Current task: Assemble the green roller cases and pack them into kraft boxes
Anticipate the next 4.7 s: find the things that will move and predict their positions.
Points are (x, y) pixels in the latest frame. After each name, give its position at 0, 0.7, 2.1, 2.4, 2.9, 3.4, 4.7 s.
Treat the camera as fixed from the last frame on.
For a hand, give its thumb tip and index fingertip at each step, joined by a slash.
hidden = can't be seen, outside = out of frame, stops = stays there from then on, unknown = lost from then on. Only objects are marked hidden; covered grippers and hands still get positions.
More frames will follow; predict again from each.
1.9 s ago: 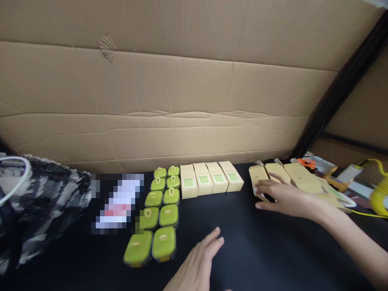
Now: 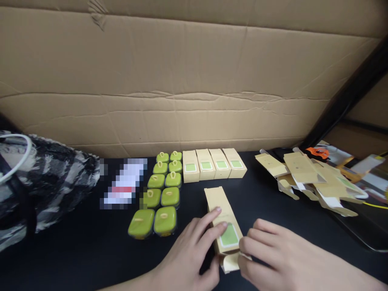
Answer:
kraft box with green label: (222, 220) (229, 218) (242, 158) (243, 160) (247, 161) stops
kraft box with green label: (271, 165) (271, 165) (271, 165) (271, 165) (265, 158) (272, 138) (222, 221)
left hand: (208, 258)/(228, 228) (224, 270)/(222, 215) (227, 274)/(224, 239) (219, 268)/(225, 237) (225, 270)/(226, 236) (219, 269)/(225, 235) (210, 256)/(224, 238)
right hand: (244, 259)/(252, 270) (245, 247)/(239, 244) (246, 171)/(237, 163) (247, 169)/(238, 165) (257, 160)/(257, 152) (265, 151)/(275, 141) (250, 278)/(248, 283)

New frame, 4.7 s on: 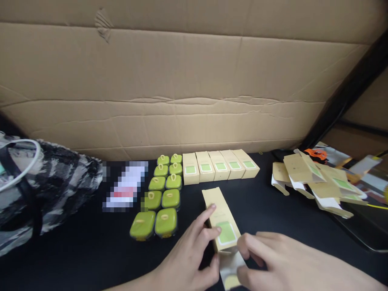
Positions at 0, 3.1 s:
kraft box with green label: (221, 220) (194, 202)
kraft box with green label: (302, 169) (242, 244)
left hand: (210, 256)/(223, 237) outside/(242, 266)
right hand: (249, 276)/(247, 281) (253, 285)/(246, 250)

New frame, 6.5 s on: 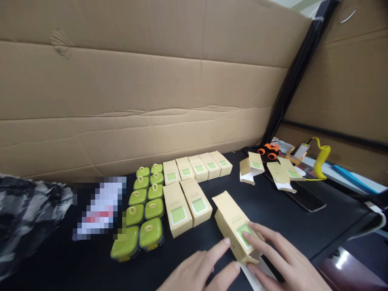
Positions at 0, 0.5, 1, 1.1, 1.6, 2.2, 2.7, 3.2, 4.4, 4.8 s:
kraft box with green label: (236, 226) (232, 229) (238, 230) (237, 228) (235, 227) (237, 213) (211, 195) stops
kraft box with green label: (252, 167) (252, 167) (252, 167) (252, 167) (252, 167) (252, 167) (252, 167) (250, 166) (252, 195) (245, 222)
left hand: (229, 285)/(234, 259) (242, 270)/(243, 248) (247, 283)/(250, 246) (248, 280)/(249, 245) (246, 278)/(245, 242) (242, 270)/(243, 232) (245, 267)/(243, 240) (242, 260)/(242, 246) (241, 267)/(243, 245) (244, 269)/(250, 239)
right hand: (255, 262)/(248, 235) outside/(245, 252) (266, 269)/(255, 257) (263, 265)/(253, 250) (265, 269)/(252, 260) (255, 235)/(250, 234) (229, 207)/(218, 206) (253, 170)/(253, 162) (260, 214)/(254, 199) (262, 271)/(251, 232)

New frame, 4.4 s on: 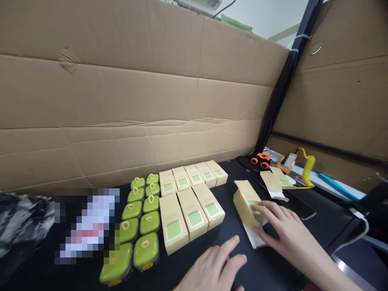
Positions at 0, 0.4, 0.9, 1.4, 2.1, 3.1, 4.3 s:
kraft box with green label: (249, 205) (243, 233) (241, 237) (243, 232) (241, 232) (240, 230) (223, 198)
left hand: (241, 284)/(243, 259) (244, 286)/(249, 251) (242, 274)/(247, 260) (239, 280)/(251, 253) (240, 284)/(250, 255) outside/(258, 269) (239, 270)/(251, 258)
right hand: (258, 224)/(251, 209) (262, 287)/(249, 244) outside/(251, 264) (281, 278)/(258, 266) (274, 273)/(263, 268) (267, 271)/(250, 257) (266, 186)/(270, 179)

